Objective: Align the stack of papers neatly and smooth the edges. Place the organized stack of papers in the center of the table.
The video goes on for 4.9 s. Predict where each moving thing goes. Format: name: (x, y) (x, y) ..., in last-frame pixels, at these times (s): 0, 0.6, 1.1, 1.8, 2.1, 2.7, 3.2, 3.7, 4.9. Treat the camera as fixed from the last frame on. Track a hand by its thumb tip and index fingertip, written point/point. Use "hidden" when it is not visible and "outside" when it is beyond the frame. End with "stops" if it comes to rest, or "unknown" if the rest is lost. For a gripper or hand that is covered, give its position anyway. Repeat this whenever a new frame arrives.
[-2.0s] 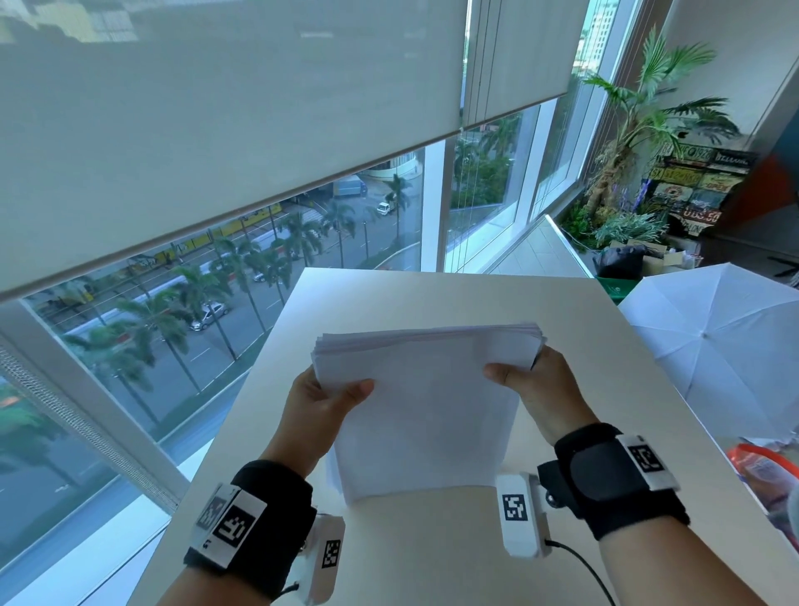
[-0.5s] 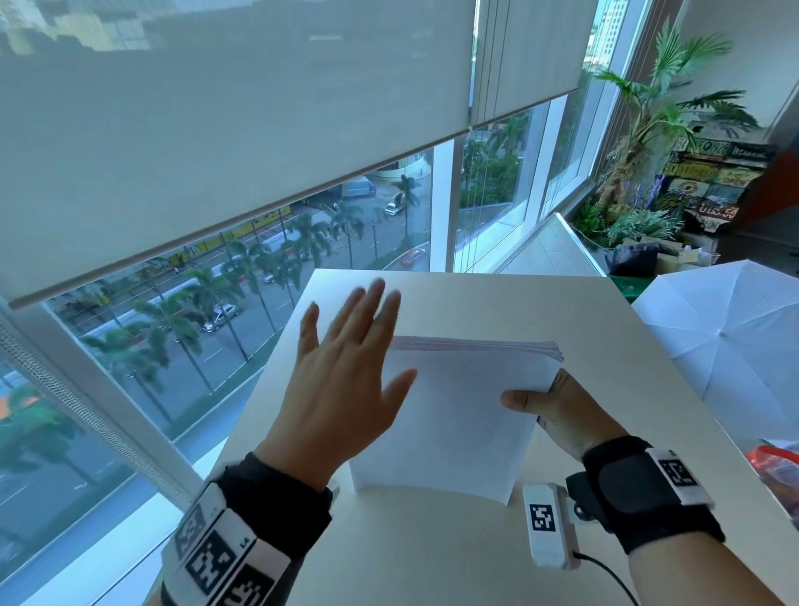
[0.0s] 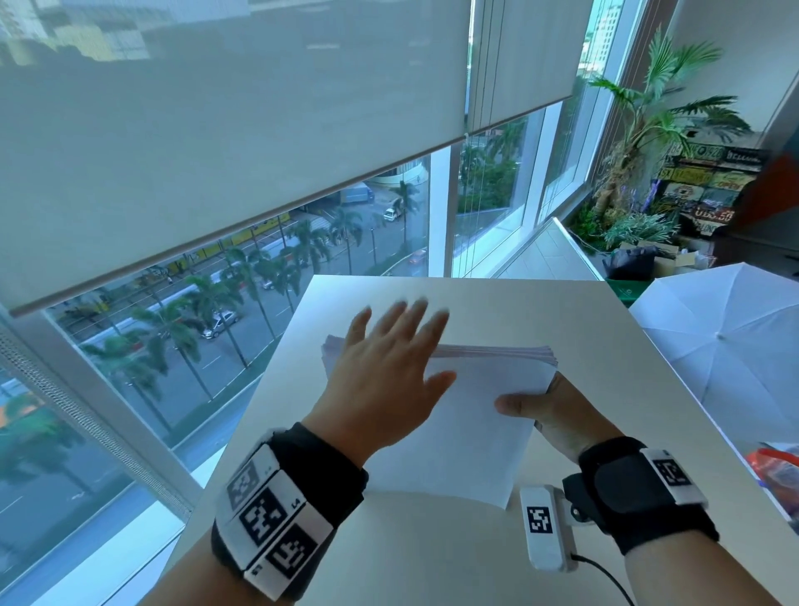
stack of white papers: (436, 421) (435, 419) (434, 422) (429, 410) (447, 344) (431, 355) (429, 413) (430, 427) (431, 424)
left hand: (451, 363)/(443, 295) (455, 385)/(456, 314) (416, 358)/(425, 352) (378, 365)/(343, 319) (346, 377)/(263, 351) (365, 399)/(370, 398) (365, 440)/(365, 436) (358, 420)/(350, 400) (359, 414)/(359, 393)
right hand: (511, 420)/(483, 374) (507, 417)/(480, 373) (489, 387)/(490, 353) (448, 353)/(445, 360) (518, 320)/(509, 304) (488, 394)/(486, 380) (491, 429)/(493, 419) (509, 408)/(516, 381) (483, 409)/(485, 346)

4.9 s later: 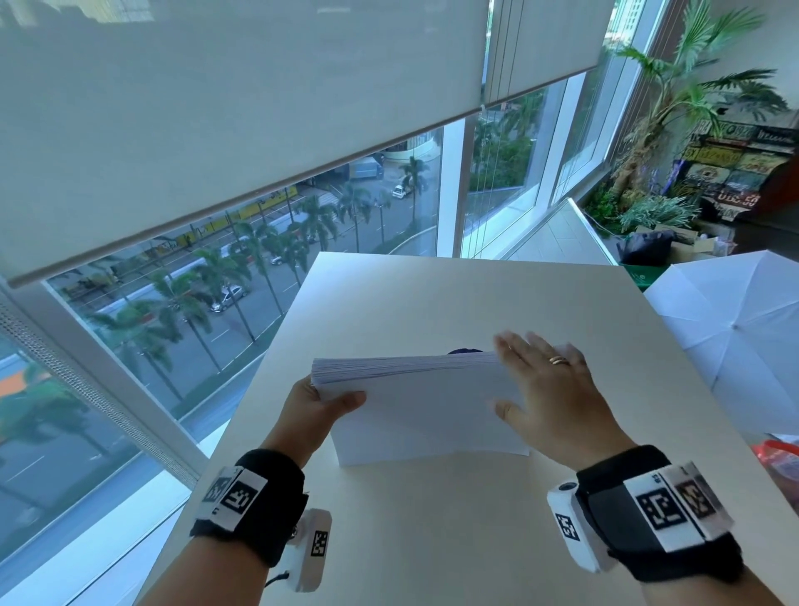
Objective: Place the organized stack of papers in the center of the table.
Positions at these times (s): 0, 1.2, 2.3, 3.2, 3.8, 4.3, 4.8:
stack of white papers: (437, 411) (440, 412) (445, 388) (438, 401) (444, 412) (464, 403) (466, 390)
left hand: (362, 399)/(363, 377) (359, 401)/(363, 382) (367, 379)/(360, 371) (344, 367)/(339, 341) (363, 444)/(366, 439) (387, 430)/(394, 428) (389, 418)/(389, 411)
right hand: (493, 399)/(496, 332) (403, 389)/(387, 313) (512, 398)/(513, 387) (506, 413)/(509, 401) (525, 456)/(520, 448) (549, 448)/(541, 440) (549, 430)/(556, 418)

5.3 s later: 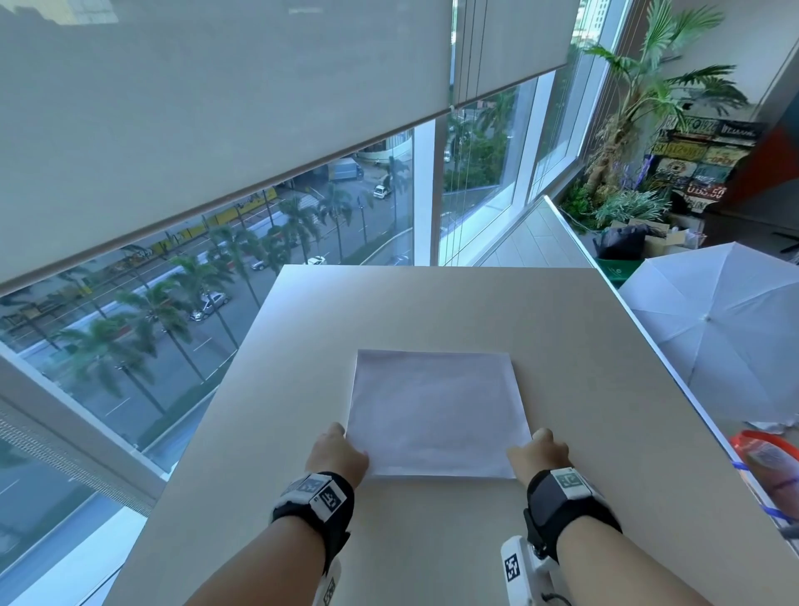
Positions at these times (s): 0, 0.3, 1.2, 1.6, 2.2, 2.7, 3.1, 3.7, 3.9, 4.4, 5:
left hand: (358, 448)/(345, 435) (368, 455)/(350, 422) (354, 468)/(350, 468) (349, 469)/(348, 470) (347, 470)/(350, 471) (357, 473)/(348, 479) (414, 407)/(395, 375) (421, 431)/(411, 364) (418, 430)/(406, 359) (392, 432)/(362, 365) (369, 467)/(350, 420)
right hand: (522, 456)/(534, 446) (526, 456)/(528, 444) (519, 469)/(528, 478) (533, 466)/(532, 466) (525, 476)/(528, 435) (518, 481)/(526, 453) (463, 398)/(486, 376) (475, 434)/(469, 374) (476, 434)/(473, 369) (474, 434)/(485, 369) (476, 431)/(516, 405)

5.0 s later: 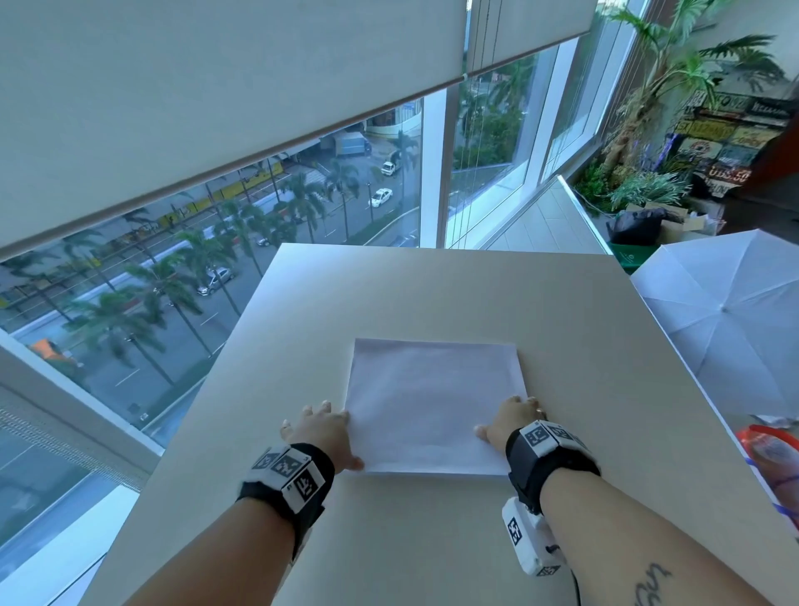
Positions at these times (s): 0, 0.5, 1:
left hand: (364, 462)/(346, 411) (333, 474)/(336, 457) (303, 534)/(294, 480)
right hand: (478, 427)/(522, 400) (519, 472)/(538, 466) (556, 533)/(571, 488)

